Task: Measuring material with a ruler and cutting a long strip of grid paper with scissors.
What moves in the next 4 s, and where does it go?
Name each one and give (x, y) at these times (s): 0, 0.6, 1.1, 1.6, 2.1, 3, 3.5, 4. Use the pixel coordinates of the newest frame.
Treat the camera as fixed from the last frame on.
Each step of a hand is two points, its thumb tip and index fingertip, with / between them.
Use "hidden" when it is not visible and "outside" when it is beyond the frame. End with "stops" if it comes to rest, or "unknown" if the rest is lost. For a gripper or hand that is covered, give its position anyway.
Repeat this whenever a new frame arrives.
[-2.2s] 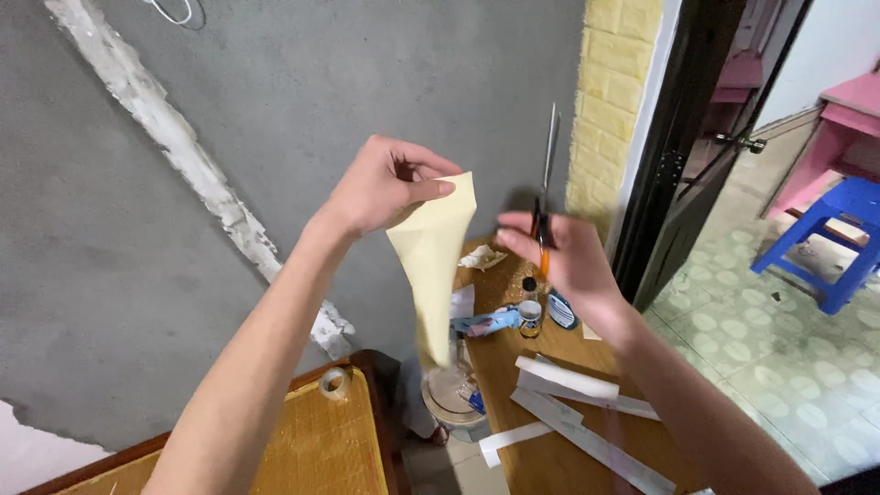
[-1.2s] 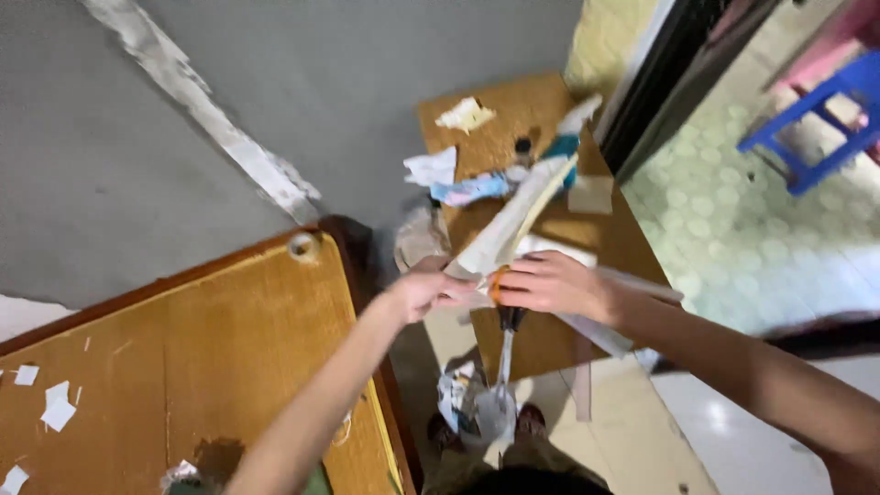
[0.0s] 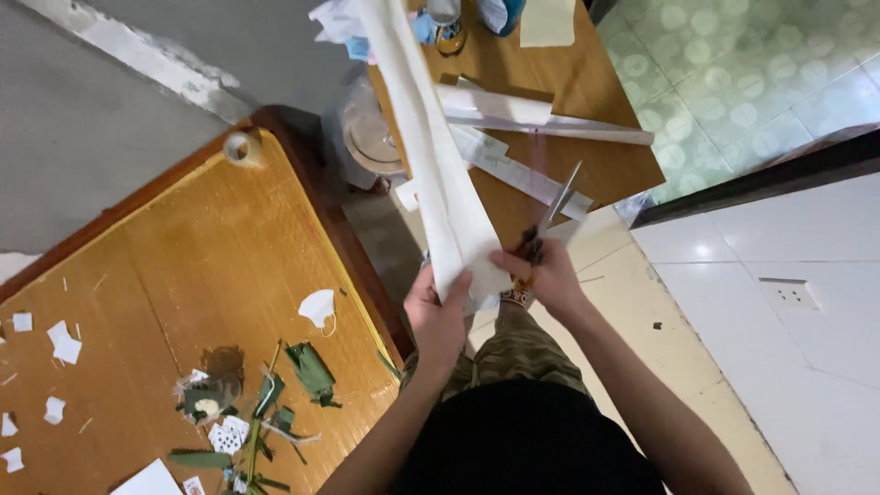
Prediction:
long strip of grid paper: (429, 151) (211, 110) (176, 48) outside outside outside outside outside
orange-handled scissors: (539, 234) (415, 176) (410, 195) (439, 244) (395, 241) (368, 236) (375, 235) (376, 239)
left hand: (468, 273)/(457, 256) (295, 231)/(268, 182) (256, 163)/(279, 122) outside/(87, 24) outside/(72, 39) (46, 18)/outside (17, 17)/outside (11, 32)/outside
right hand: (482, 257)/(496, 252) (342, 220)/(359, 200) (330, 212)/(342, 197) (409, 285)/(425, 305) (362, 280)/(398, 316) (335, 278)/(381, 325) (344, 279)/(386, 328) (349, 292)/(393, 333)

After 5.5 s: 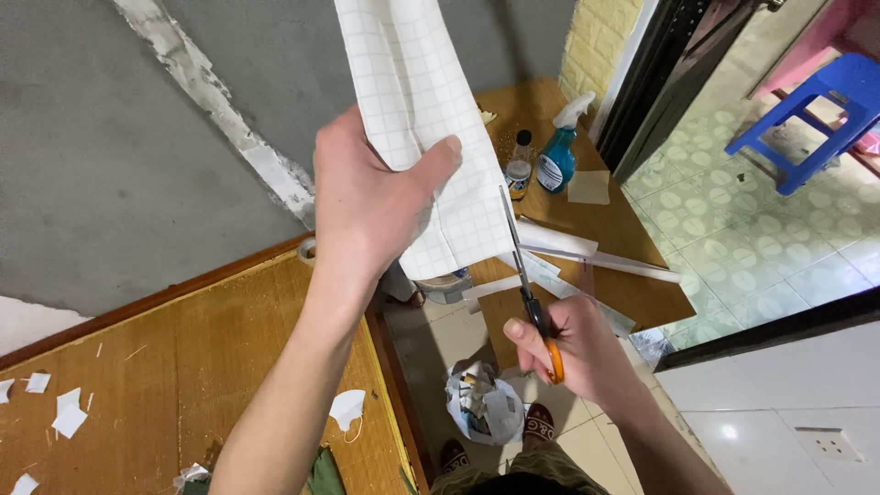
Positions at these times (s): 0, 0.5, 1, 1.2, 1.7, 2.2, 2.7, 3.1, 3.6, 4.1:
long strip of grid paper: (411, 99) (415, 105) (415, 106) (415, 106) (418, 106) (417, 108) (422, 109) (431, 112) (441, 114) (444, 117)
left hand: (454, 139)/(445, 115) (457, 149)/(442, 126) (455, 153)/(441, 129) (458, 153)/(442, 125) (459, 157)/(443, 125) (457, 159)/(445, 128) (460, 164)/(453, 144) (462, 167)/(456, 143) (469, 166)/(462, 141) (474, 167)/(465, 139)
right hand: (504, 329)/(527, 378) (504, 333)/(524, 380) (499, 328)/(525, 381) (501, 329)/(521, 378) (502, 328)/(519, 373) (499, 325)/(517, 373) (499, 325)/(517, 368) (496, 317)/(519, 366) stops

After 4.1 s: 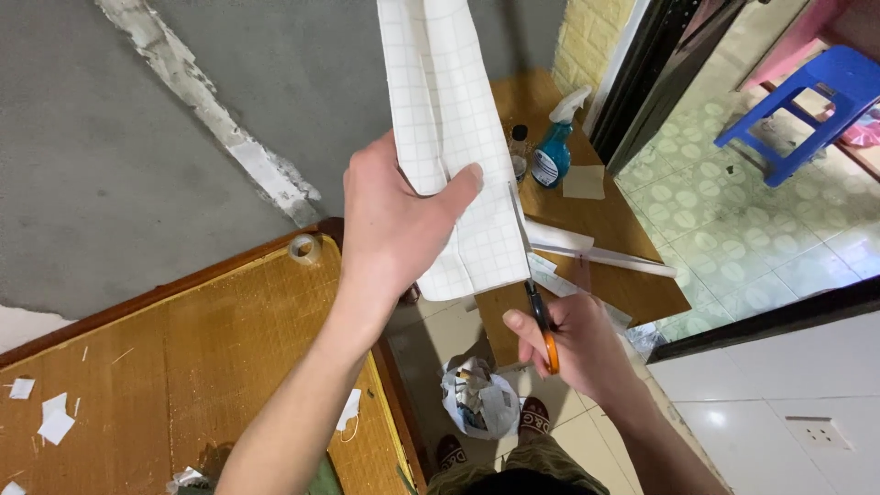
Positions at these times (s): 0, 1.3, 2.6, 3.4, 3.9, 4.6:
long strip of grid paper: (445, 117) (429, 118) (419, 127) (420, 134) stops
orange-handled scissors: (531, 283) (520, 277) (515, 278) (511, 278) (512, 276) (513, 271)
left hand: (477, 169)/(467, 139) (467, 189)/(459, 160) (464, 205)/(459, 176) (463, 215)/(458, 189) stops
right hand: (503, 320)/(524, 364) (494, 312)/(515, 355) (492, 322)/(509, 356) (492, 324)/(505, 360) (499, 324)/(506, 354) (495, 313)/(502, 340)

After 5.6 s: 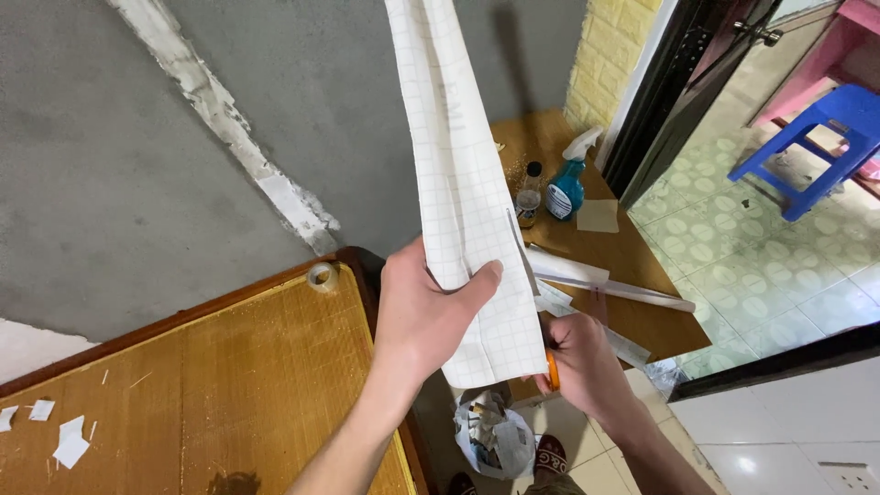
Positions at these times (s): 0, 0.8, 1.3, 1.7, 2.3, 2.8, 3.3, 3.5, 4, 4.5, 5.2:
long strip of grid paper: (459, 186) (459, 195) (457, 192) (450, 182) (448, 172) (453, 171) (459, 172) (463, 174) (467, 175) (467, 171) (469, 164)
orange-handled scissors: (536, 300) (534, 301) (531, 296) (527, 290) (524, 280) (526, 280) (530, 281) (533, 282) (537, 280) (538, 272) (536, 265)
left hand: (497, 266)/(492, 238) (496, 278)/(492, 252) (491, 273)/(487, 246) (485, 263)/(483, 242) (483, 253)/(479, 236) (487, 252)/(485, 234) (494, 257)/(490, 235) (496, 260)/(493, 237) (500, 260)/(496, 236) (501, 255)/(498, 232) (498, 250)/(498, 226)
right hand: (521, 344)/(535, 382) (520, 346)/(534, 385) (515, 341)/(527, 377) (513, 334)/(523, 372) (506, 324)/(520, 361) (510, 321)/(522, 354) (510, 322)/(529, 351) (517, 324)/(540, 349) (511, 317)/(535, 348) (519, 310)/(548, 333) (517, 302)/(544, 329)

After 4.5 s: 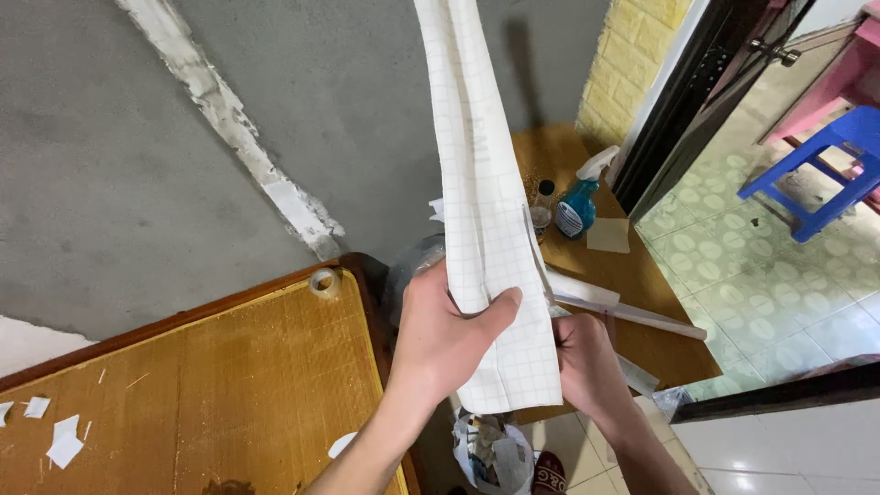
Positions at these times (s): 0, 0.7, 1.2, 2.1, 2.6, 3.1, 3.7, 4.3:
long strip of grid paper: (484, 203) (486, 195) (488, 199) (498, 205) (497, 211) (501, 220) stops
left hand: (517, 294)/(513, 267) (514, 288)/(514, 260) (518, 295)/(517, 265) (526, 304)/(524, 273) (527, 313)/(524, 281) (522, 322)/(515, 308) (517, 321)/(513, 298) (514, 321)/(510, 305)
right hand: (529, 340)/(559, 368) (527, 331)/(554, 362) (527, 333)/(561, 358) (527, 338)/(561, 370) (525, 342)/(552, 375) (528, 350)/(562, 378) (519, 348)/(541, 384) (525, 352)/(556, 381)

